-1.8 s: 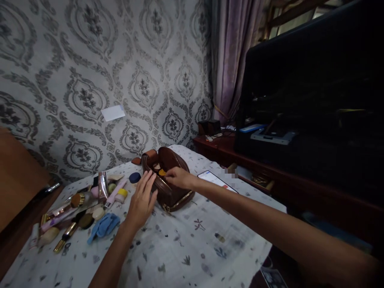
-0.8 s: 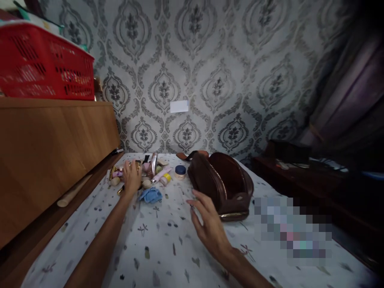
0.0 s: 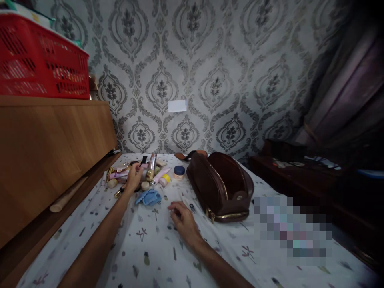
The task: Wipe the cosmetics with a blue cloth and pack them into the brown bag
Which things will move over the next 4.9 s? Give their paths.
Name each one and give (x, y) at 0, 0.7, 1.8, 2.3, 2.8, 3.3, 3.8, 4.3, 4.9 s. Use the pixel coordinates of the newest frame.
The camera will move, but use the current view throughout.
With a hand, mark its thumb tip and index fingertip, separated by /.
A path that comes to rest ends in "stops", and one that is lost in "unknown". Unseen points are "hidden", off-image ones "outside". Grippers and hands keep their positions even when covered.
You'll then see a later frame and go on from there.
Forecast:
blue cloth: (149, 198) hidden (153, 193) (163, 197) (155, 209) (159, 199) (161, 200) (157, 204) (161, 203)
frosted jar with gold lid: (137, 170) (173, 194) (167, 202) (165, 209) (164, 210) (171, 203) (174, 199) (168, 205) (167, 212)
left hand: (143, 169)/(143, 166) (164, 192)/(166, 191) (153, 185)/(156, 182) (166, 194)/(166, 202) (161, 191)/(164, 199) (163, 193)/(163, 194) (159, 200)/(163, 196) (161, 196)/(164, 196) (161, 196)/(166, 200)
right hand: (174, 214)/(168, 210) (176, 210)/(172, 205) (166, 210)/(169, 197) (165, 220)/(164, 200) (166, 220)/(164, 201) (169, 212)/(172, 196) (171, 206)/(174, 196) (168, 217)/(169, 198) (166, 217)/(165, 207)

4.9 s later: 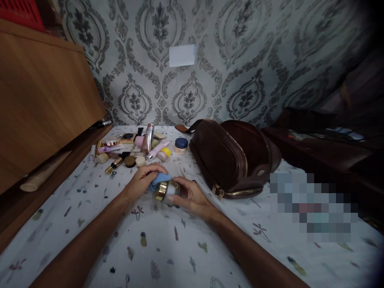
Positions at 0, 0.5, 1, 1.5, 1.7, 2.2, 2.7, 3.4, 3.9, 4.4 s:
blue cloth: (160, 180) (159, 179) (169, 179) (168, 178) (164, 185) (161, 179) (160, 181) (167, 177) (163, 177) (163, 176)
frosted jar with gold lid: (167, 190) (175, 173) (183, 171) (178, 180) (177, 181) (176, 178) (177, 180) (179, 178) (177, 178) (176, 180)
left hand: (160, 173)/(165, 177) (163, 168)/(164, 164) (171, 179)/(173, 174) (169, 178)/(174, 172) (164, 170)/(168, 169) (163, 168)/(167, 165) (160, 170)/(167, 165) (168, 177)/(174, 166) (160, 175)/(171, 170) (157, 177)/(171, 171)
right hand: (167, 198)/(165, 184) (177, 177)/(176, 168) (178, 176)/(183, 168) (173, 188)/(174, 170) (174, 191)/(171, 173) (168, 192)/(174, 167) (168, 193)/(173, 173) (174, 187)/(176, 170) (178, 179)/(178, 168) (178, 181)/(176, 166)

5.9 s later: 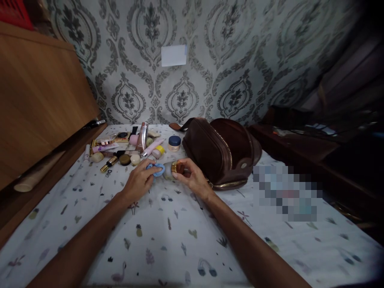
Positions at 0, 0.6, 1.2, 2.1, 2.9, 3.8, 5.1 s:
blue cloth: (157, 170) (162, 170) (156, 168) (160, 168) (159, 168) (164, 170) (169, 175)
left hand: (150, 173)/(163, 169) (154, 176)/(168, 169) (150, 173)/(162, 165) (154, 176)/(167, 168) (153, 175)/(165, 166) (157, 178)/(171, 170) (161, 180)/(174, 175)

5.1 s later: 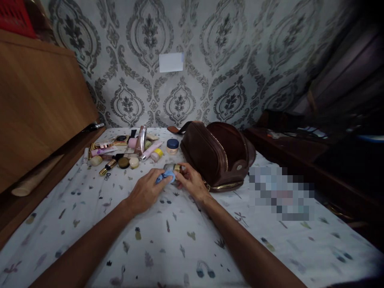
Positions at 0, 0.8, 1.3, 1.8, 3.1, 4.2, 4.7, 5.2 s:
blue cloth: (167, 177) (161, 179) (154, 173) (159, 186) (173, 178) stops
frosted jar with gold lid: (173, 170) (176, 170) (171, 172) (171, 173) (231, 144) hidden hidden hidden
left hand: (160, 182)/(172, 178) (156, 181)/(169, 181) (159, 171)/(162, 164) (163, 173)/(166, 174) (198, 169)/(199, 164) (216, 170)/(234, 159) (216, 172)/(238, 157) (212, 172)/(232, 158)
right hand: (172, 173)/(175, 167) (183, 161)/(179, 174) (178, 170)/(172, 162) (167, 184)/(171, 162) (219, 150)/(229, 128) unknown

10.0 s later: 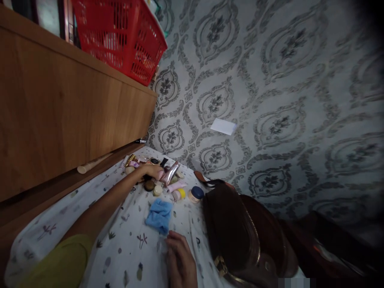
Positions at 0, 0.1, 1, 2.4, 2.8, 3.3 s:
blue cloth: (159, 216) (159, 216) (163, 221) (166, 216) (175, 227) (175, 218)
round pink jar: (163, 175) (164, 178) (177, 220) (175, 223) (180, 226) (176, 229)
right hand: (172, 248)/(164, 245) (172, 248)/(165, 244) (172, 228)/(183, 213) (170, 232)/(178, 215) stops

